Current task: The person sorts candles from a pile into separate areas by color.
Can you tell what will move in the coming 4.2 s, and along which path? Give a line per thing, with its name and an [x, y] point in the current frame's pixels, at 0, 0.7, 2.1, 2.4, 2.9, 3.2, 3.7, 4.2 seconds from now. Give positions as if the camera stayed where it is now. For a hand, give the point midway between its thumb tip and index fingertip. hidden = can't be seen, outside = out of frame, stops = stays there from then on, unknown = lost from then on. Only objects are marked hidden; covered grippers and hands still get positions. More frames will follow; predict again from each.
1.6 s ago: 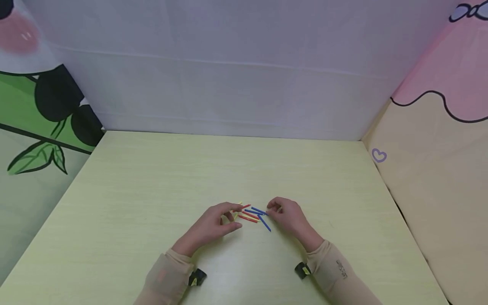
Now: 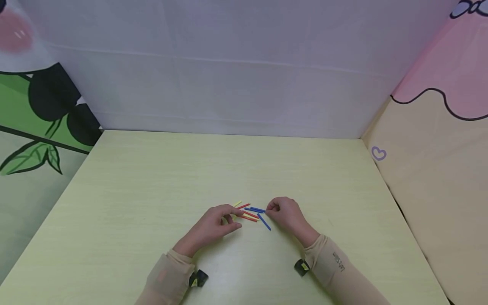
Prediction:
blue candle: [258, 209] [259, 207] [254, 198] [253, 197] [251, 193] [251, 190] [250, 188] [251, 186]
right hand: [260, 211] [260, 209] [256, 199] [254, 196] [253, 193] [252, 190] [251, 188] [251, 185]

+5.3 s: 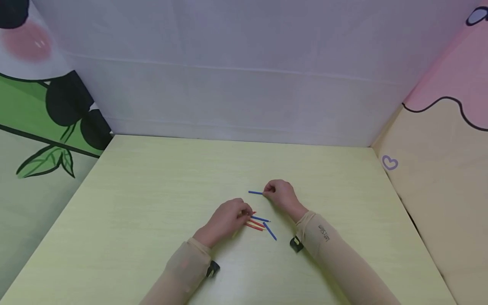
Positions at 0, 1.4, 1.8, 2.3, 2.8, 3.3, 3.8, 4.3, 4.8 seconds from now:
blue candle: [259, 219] [260, 219] [260, 218] [260, 217] [260, 214] [260, 211] [259, 207] [259, 204] [258, 201]
left hand: [245, 215] [245, 216] [245, 216] [245, 215] [246, 213] [246, 211] [243, 207] [243, 203] [243, 200]
right hand: [257, 193] [261, 192] [264, 194] [266, 201] [266, 210] [269, 215] [271, 219] [271, 226] [268, 232]

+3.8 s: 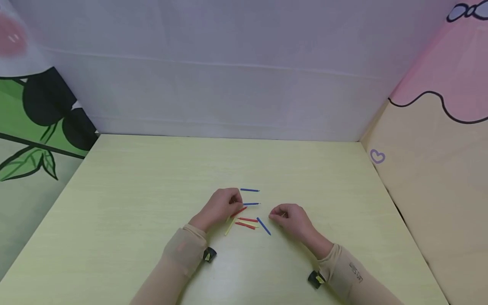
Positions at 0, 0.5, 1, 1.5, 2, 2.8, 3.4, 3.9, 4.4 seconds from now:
blue candle: [251, 204] [251, 201] [250, 198] [250, 195] stops
left hand: [236, 205] [235, 201] [235, 198] [234, 194] [235, 192] stops
right hand: [263, 216] [263, 222] [261, 228] [260, 231] [261, 231] [262, 230] [265, 228] stops

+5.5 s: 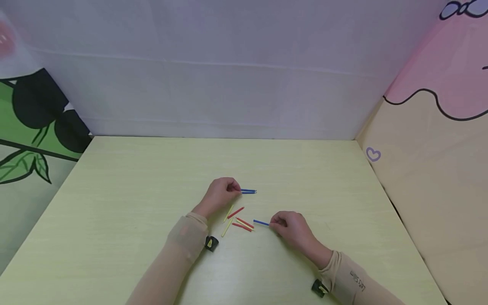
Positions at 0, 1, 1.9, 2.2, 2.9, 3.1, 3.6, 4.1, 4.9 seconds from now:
blue candle: [262, 223] [261, 221] [262, 218] [261, 218] [259, 216] [259, 216] [258, 215] [257, 212] [256, 208]
left hand: [234, 192] [233, 196] [234, 204] [234, 207] [234, 214] [234, 216] [233, 220] [234, 223] [234, 225]
right hand: [264, 225] [263, 223] [264, 220] [263, 220] [261, 219] [260, 218] [259, 216] [258, 213] [257, 209]

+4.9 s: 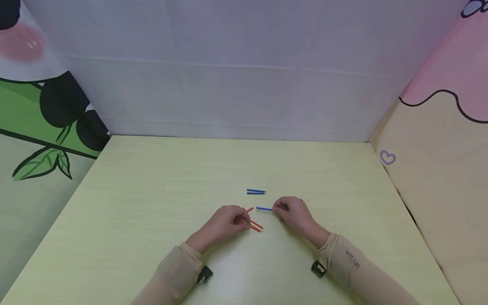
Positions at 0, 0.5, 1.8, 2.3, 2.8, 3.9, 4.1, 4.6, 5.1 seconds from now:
blue candle: [265, 208] [263, 206] [259, 199] [257, 197] stops
right hand: [266, 210] [265, 207] [260, 199] [258, 196] [257, 194] [257, 194] [257, 196] [258, 199] [258, 204]

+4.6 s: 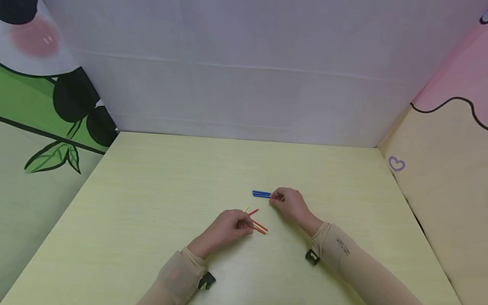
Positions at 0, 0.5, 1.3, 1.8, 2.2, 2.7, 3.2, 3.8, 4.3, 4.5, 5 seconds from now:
red candle: [257, 230] [257, 230] [257, 230] [257, 230] [257, 229] [257, 230] [257, 229] [257, 228] [255, 225] [254, 224] [252, 221]
left hand: [245, 229] [245, 228] [243, 225] [243, 225] [243, 225] [242, 226] [242, 226] [242, 226] [239, 222] stops
right hand: [264, 201] [264, 206] [264, 216] [263, 222] stops

